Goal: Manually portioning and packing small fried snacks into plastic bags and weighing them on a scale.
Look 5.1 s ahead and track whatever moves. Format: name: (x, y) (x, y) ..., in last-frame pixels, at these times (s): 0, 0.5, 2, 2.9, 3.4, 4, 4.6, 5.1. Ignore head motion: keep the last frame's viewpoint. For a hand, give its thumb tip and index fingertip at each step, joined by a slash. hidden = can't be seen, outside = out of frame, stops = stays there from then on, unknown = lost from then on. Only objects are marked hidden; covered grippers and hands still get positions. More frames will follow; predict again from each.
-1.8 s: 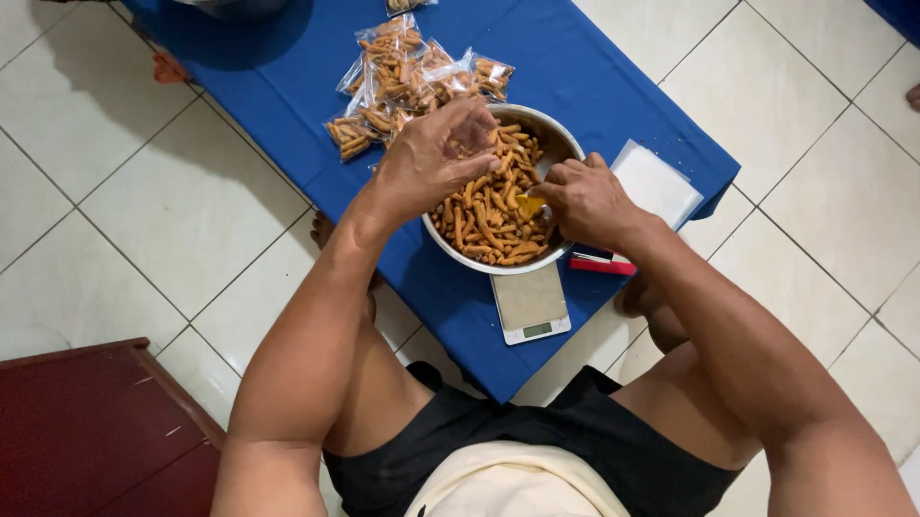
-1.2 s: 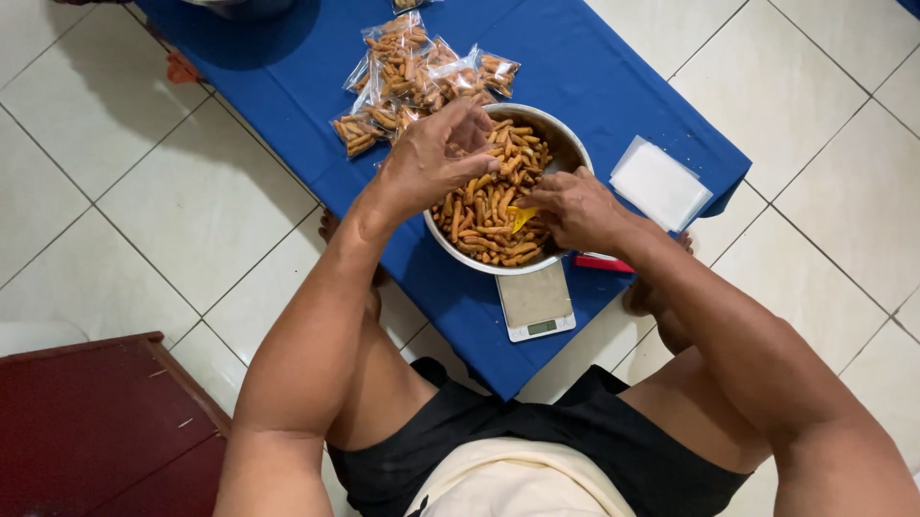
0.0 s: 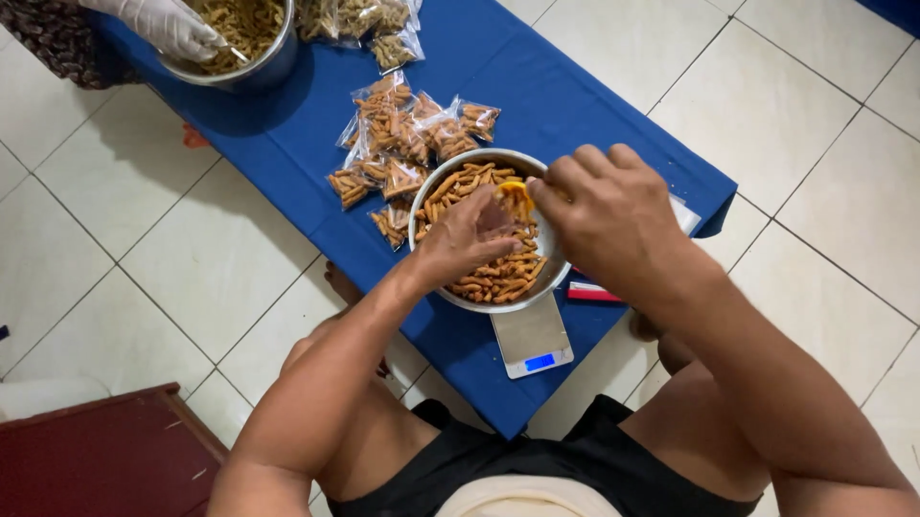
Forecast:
yellow plastic scoop: (517, 194) (526, 228) (531, 263) (553, 215) (540, 193) (516, 200) (540, 206) (526, 248)
small clear plastic snack bag: (496, 217) (462, 202) (456, 195) (471, 211) (489, 222) (500, 226) (473, 204) (450, 191)
left hand: (519, 243)/(507, 217) (485, 218)/(478, 186) (484, 218)/(470, 184) (496, 237)/(489, 194) (505, 249)/(502, 210) (510, 251)/(507, 210) (503, 227)/(488, 183) (480, 211)/(460, 167)
right hand: (550, 194)/(535, 188) (566, 234)/(542, 212) (542, 273)/(519, 253) (582, 214)/(566, 208) (584, 185)/(563, 175) (544, 202)/(545, 180) (569, 193)/(564, 199) (543, 239)/(537, 238)

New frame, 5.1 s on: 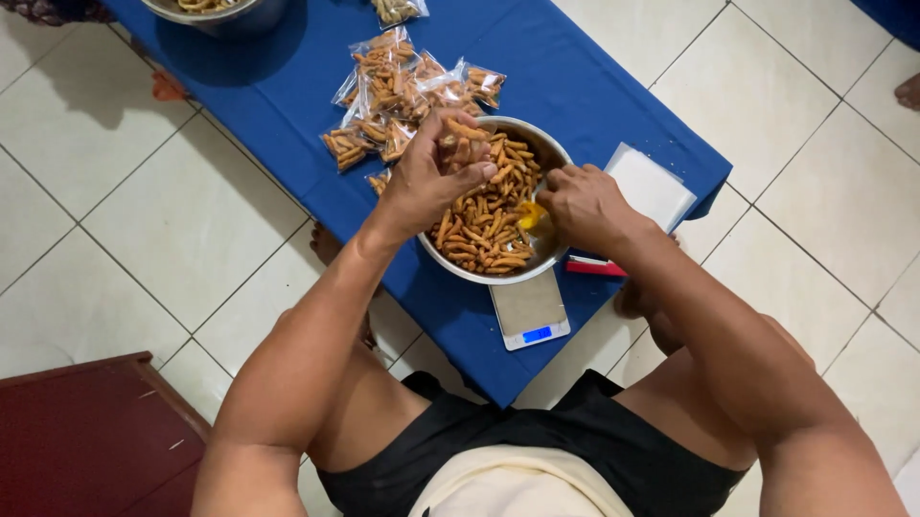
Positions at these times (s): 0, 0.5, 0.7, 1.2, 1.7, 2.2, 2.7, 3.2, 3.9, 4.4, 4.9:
yellow plastic scoop: (530, 215) (521, 222) (530, 207) (563, 140) (506, 132) (533, 220) (518, 230) stops
small clear plastic snack bag: (463, 148) (469, 153) (472, 162) (499, 173) (498, 172) (480, 150) (490, 144) (515, 150) (519, 148) (539, 127) (533, 126)
left hand: (494, 171)/(474, 122) (495, 179)/(480, 135) (505, 192)/(490, 144) (519, 210)/(512, 162) (520, 209)/(512, 154) (524, 180)/(491, 128) (532, 160)/(491, 119) (561, 202)/(515, 125) (538, 172)/(527, 139) (518, 161)/(526, 129) (523, 170)/(527, 127)
right hand: (548, 207)/(542, 206) (550, 216)/(538, 214) (565, 204)/(552, 198) (624, 136)/(601, 113) (546, 143)/(547, 120) (553, 206)/(556, 213) (525, 176)/(520, 123) (559, 130)/(560, 132) (570, 125)/(567, 131) (600, 82)/(596, 96) (584, 81)/(589, 97)

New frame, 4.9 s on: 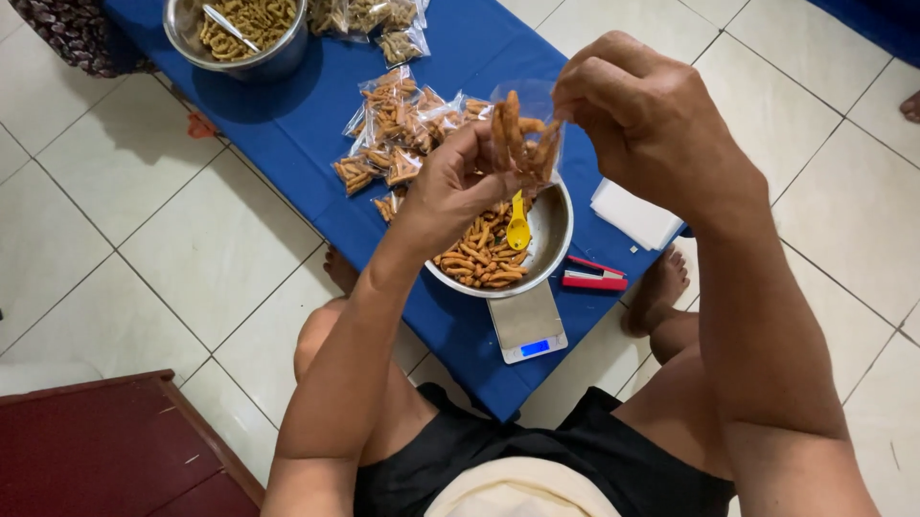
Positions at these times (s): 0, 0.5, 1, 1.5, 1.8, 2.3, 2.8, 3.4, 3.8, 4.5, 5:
small clear plastic snack bag: (525, 139) (520, 157) (530, 168) (521, 180) (521, 177) (522, 170) (526, 173) (532, 190) (521, 179) (532, 186) (532, 182)
left hand: (518, 179)/(521, 142) (514, 168)/(520, 140) (504, 172)/(523, 137) (520, 184)/(531, 148) (530, 194)/(529, 142) (539, 198)/(536, 151) (531, 200)/(517, 132) (517, 185)/(534, 172) (505, 170)/(519, 149) (523, 196)/(530, 174) (522, 193)/(529, 147)
right hand: (568, 99)/(571, 112) (558, 121)/(558, 130) (560, 127)/(560, 140) (560, 141)/(562, 144) (545, 143)/(552, 145) (550, 150)/(550, 155) (564, 138)/(560, 151) (571, 144)/(566, 144) (567, 141)/(562, 146) (554, 156)/(545, 121) (547, 160)/(558, 157)

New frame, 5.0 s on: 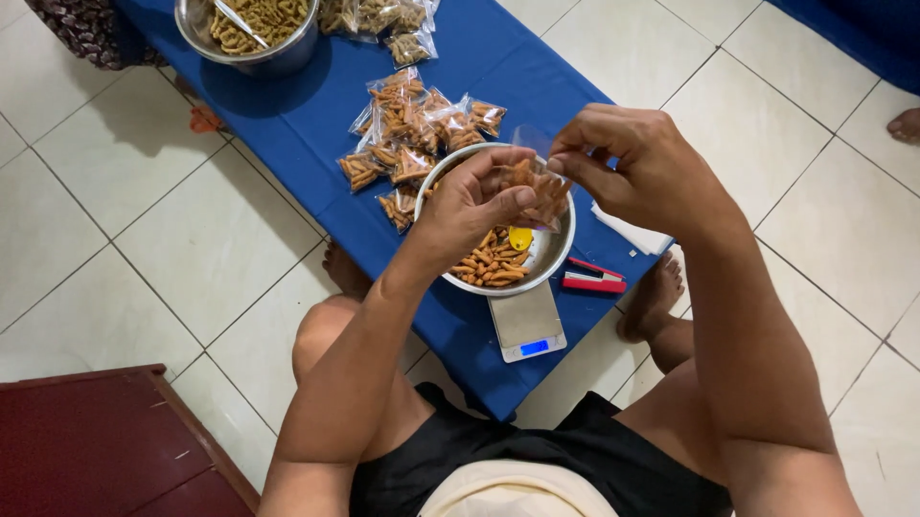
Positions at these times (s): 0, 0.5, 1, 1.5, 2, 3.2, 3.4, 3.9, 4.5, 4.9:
small clear plastic snack bag: (538, 187) (541, 223) (562, 291) (603, 301) (597, 306) stops
left hand: (528, 197)/(534, 152) (540, 245)/(543, 233) (513, 292)/(517, 270) (483, 352)/(500, 342) (474, 356)/(510, 341) (489, 353)/(509, 322) (488, 321)/(504, 281) (475, 351)/(509, 336) (480, 355)/(508, 334) (487, 325)/(508, 285)
right hand: (552, 165)/(563, 163) (566, 201)/(555, 193) (589, 283)/(588, 275) (632, 292)/(633, 293) (623, 297)/(628, 306) (616, 299)/(617, 305) (616, 298)/(618, 307) (624, 298)/(626, 305) (618, 295)/(620, 303) (618, 292)/(618, 300)

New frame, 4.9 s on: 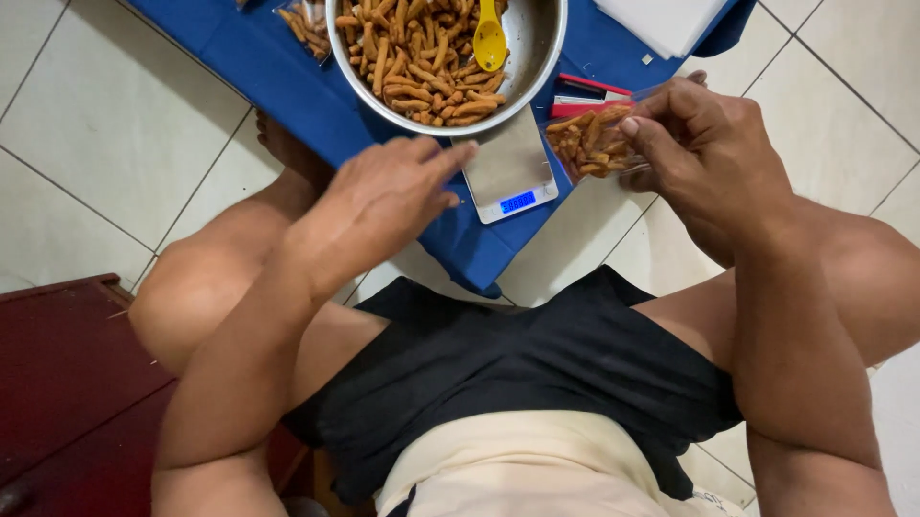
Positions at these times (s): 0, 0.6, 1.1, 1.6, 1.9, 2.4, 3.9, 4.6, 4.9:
small clear plastic snack bag: (591, 142) (588, 143) (585, 146) (589, 142) (591, 138) (588, 142) (532, 148) stops
left hand: (446, 196)/(470, 137) (436, 152)/(455, 85) (431, 138)/(441, 70) (423, 142)/(415, 115) (430, 129)/(416, 114) (430, 122)/(418, 94) (417, 115)/(398, 87) (418, 121)/(401, 95) (418, 123)/(401, 94)
right hand: (626, 122)/(625, 136) (618, 122)/(622, 137) (613, 126)/(624, 137) (618, 124)/(622, 138) (624, 119)/(628, 137) (618, 126)/(622, 135) (568, 129)/(564, 140) stops

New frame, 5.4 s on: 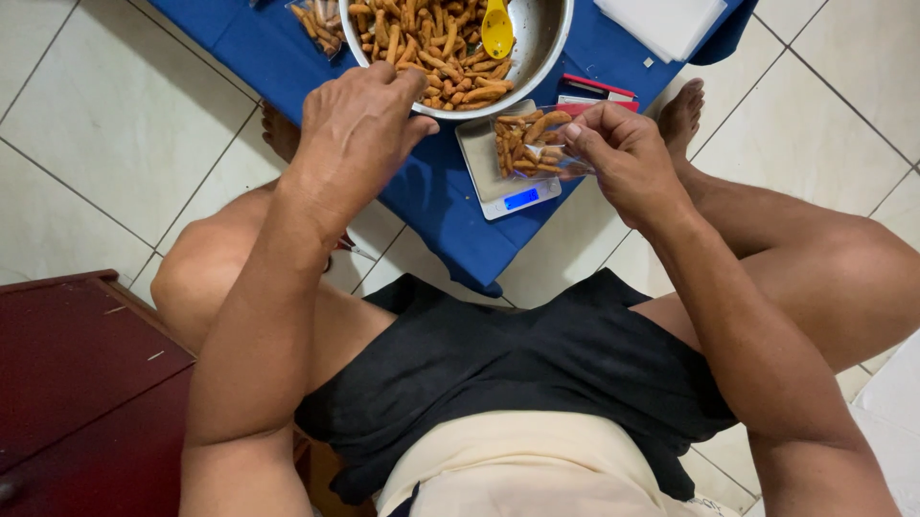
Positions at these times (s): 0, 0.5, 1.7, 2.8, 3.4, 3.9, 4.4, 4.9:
left hand: (424, 123)/(413, 90) (423, 126)/(415, 87) (427, 136)/(419, 107) (452, 224)/(492, 206) stops

